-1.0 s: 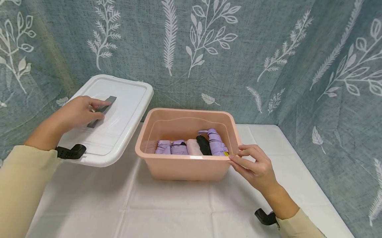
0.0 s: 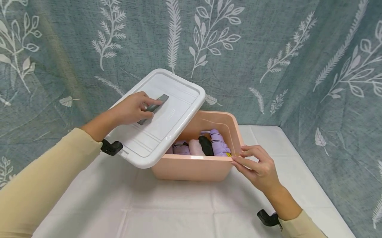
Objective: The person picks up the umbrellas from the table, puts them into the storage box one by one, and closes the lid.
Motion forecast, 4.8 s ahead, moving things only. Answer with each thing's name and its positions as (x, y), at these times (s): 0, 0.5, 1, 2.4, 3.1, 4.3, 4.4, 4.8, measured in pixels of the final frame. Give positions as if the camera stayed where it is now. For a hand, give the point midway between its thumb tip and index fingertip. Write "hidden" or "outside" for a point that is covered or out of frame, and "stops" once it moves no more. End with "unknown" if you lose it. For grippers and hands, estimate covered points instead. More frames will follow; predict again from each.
white box lid with gray handle: (154, 116) (175, 122) (186, 130) (191, 132) stops
left hand: (152, 109) (170, 116) (181, 126) (188, 129) (188, 130) (168, 125) (165, 125) (153, 125)

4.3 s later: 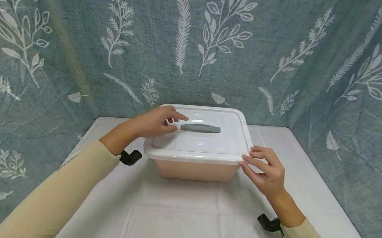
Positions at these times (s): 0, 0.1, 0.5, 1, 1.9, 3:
left hand: (175, 124) (172, 124) (161, 124) (156, 122) unknown

